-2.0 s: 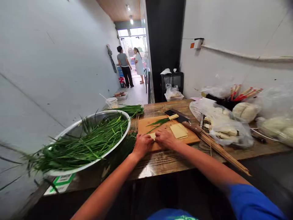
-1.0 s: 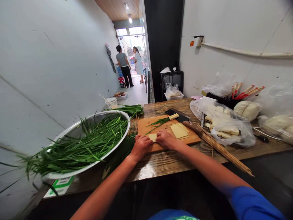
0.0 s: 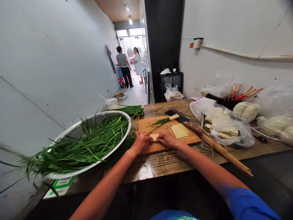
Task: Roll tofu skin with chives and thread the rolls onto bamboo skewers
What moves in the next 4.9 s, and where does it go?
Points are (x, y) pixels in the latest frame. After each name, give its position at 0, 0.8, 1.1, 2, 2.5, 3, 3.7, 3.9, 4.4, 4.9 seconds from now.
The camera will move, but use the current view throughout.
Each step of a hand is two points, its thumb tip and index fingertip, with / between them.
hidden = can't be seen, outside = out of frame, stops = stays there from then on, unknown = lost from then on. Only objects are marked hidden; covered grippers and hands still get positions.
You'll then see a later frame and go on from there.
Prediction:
left hand: (153, 139)/(154, 142) (153, 141)/(153, 142) (152, 141)/(153, 142) (151, 138)/(153, 140) (151, 139)/(152, 141) (152, 137)/(152, 139) (150, 133)/(153, 136) stops
right hand: (157, 140)/(156, 141) (158, 142)/(158, 142) (158, 140)/(158, 140) (157, 138)/(158, 139) (157, 137)/(158, 140) (156, 137)/(157, 137) (158, 134)/(158, 136) (157, 133)/(158, 135) (156, 134)/(158, 135) (175, 120)/(174, 122)

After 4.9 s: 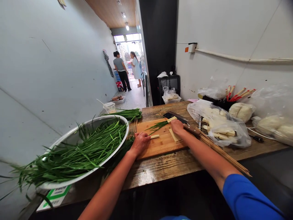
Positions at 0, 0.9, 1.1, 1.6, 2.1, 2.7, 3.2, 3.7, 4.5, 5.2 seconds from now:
bamboo skewer with tofu rolls: (171, 120) (160, 152) (158, 151) (154, 149) (155, 149) (154, 149) (154, 149) (154, 148) (154, 146) (153, 141)
right hand: (173, 123)/(173, 124) (162, 159)/(163, 161) (158, 158)/(159, 160) (155, 157)/(154, 159) (155, 156)/(154, 158) (155, 155)/(153, 158) (155, 156)/(154, 158) (155, 155)/(153, 157) (155, 153)/(153, 154) (152, 148)/(153, 147)

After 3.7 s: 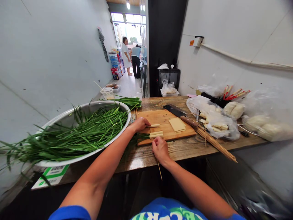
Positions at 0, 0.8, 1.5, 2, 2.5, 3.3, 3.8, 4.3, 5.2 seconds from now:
tofu skin roll with chives: (155, 125) (155, 125) (155, 125) (155, 126) (154, 125) (154, 121) (162, 110) (162, 112) (162, 112)
bamboo skewer with tofu rolls: (155, 135) (154, 133) (153, 129) (153, 131) (153, 129) (154, 125) (162, 112) (162, 115) (162, 115)
square tofu skin sheet: (177, 124) (177, 124) (177, 124) (177, 124) (177, 124) (177, 124) (177, 124) (175, 122) (153, 127)
left hand: (147, 125)/(151, 126) (147, 125)/(151, 126) (147, 126)/(151, 127) (147, 126)/(151, 127) (146, 123)/(149, 123) (144, 131)/(145, 122) (148, 134)/(149, 125) (167, 141)/(169, 133) (142, 136)/(144, 126)
right hand: (155, 142)/(153, 143) (154, 140)/(152, 141) (152, 135)/(153, 135) (155, 145)/(154, 148) (153, 143)/(153, 148) (158, 142)/(155, 144) (164, 122)/(164, 123) (179, 129)/(177, 128) (155, 128)/(157, 130)

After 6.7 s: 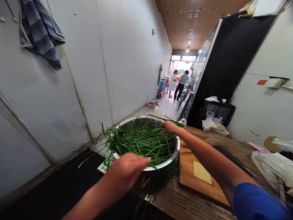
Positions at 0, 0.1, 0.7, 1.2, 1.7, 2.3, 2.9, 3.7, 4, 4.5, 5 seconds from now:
small bunch of green chives: hidden (159, 129) (159, 130) (161, 128) (212, 128) (267, 186) (267, 205) (245, 193) (243, 193) (247, 197) (208, 195)
left hand: (144, 166)/(153, 161) (148, 141)/(152, 138) (162, 134)/(159, 138) (159, 130)/(158, 132) (167, 118)/(170, 115) (283, 200)/(263, 206) outside (242, 194)/(238, 205) (238, 195)/(235, 206) (243, 199)/(237, 212) (205, 196)/(205, 207)
right hand: (163, 130)/(162, 130) (163, 130)/(161, 130) (162, 133)/(160, 131) (165, 127)/(164, 129) (236, 125)/(229, 124) (271, 191)/(256, 181) (278, 210)/(276, 183) (259, 204)/(259, 179) (263, 211)/(251, 187) (261, 210)/(252, 186) (216, 199)/(208, 193)

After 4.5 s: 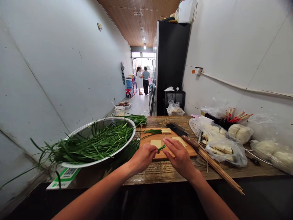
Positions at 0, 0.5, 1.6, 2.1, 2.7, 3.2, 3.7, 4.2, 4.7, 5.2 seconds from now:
small bunch of green chives: (160, 149) (141, 159) (105, 162) (167, 156) (167, 156) (166, 156) (164, 160) (161, 153) (165, 137) (163, 138)
left hand: (159, 150)/(157, 159) (139, 160)/(141, 167) (103, 159)/(110, 157) (169, 160)/(168, 171) (171, 159)/(168, 170) (169, 159)/(166, 170) (166, 160)/(161, 169) (162, 152)/(159, 159) (162, 138)/(160, 141) (163, 139)/(165, 140)
right hand: (165, 151)/(161, 141) (144, 159)/(143, 158) (146, 149)/(146, 153) (173, 156)/(171, 155) (170, 159)/(166, 148) (171, 159)/(167, 149) (168, 158)/(168, 160) (163, 153)/(165, 152) (167, 140)/(172, 143) (164, 136)/(165, 138)

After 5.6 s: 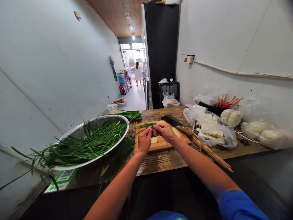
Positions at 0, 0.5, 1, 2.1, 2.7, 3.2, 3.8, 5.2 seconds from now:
small bunch of green chives: (152, 128) (150, 134) (152, 138) (153, 140) (153, 140) (150, 142) (132, 144) (133, 143)
left hand: (153, 129)/(155, 128) (151, 135)/(151, 139) (151, 139)/(152, 138) (152, 141)/(153, 143) stops
right hand: (154, 127)/(153, 129) (154, 136)/(151, 135) (155, 138)/(154, 140) (156, 142)/(157, 142) (155, 141)/(157, 143) (155, 141)/(157, 144) (155, 141)/(156, 143) (155, 139)/(157, 141)

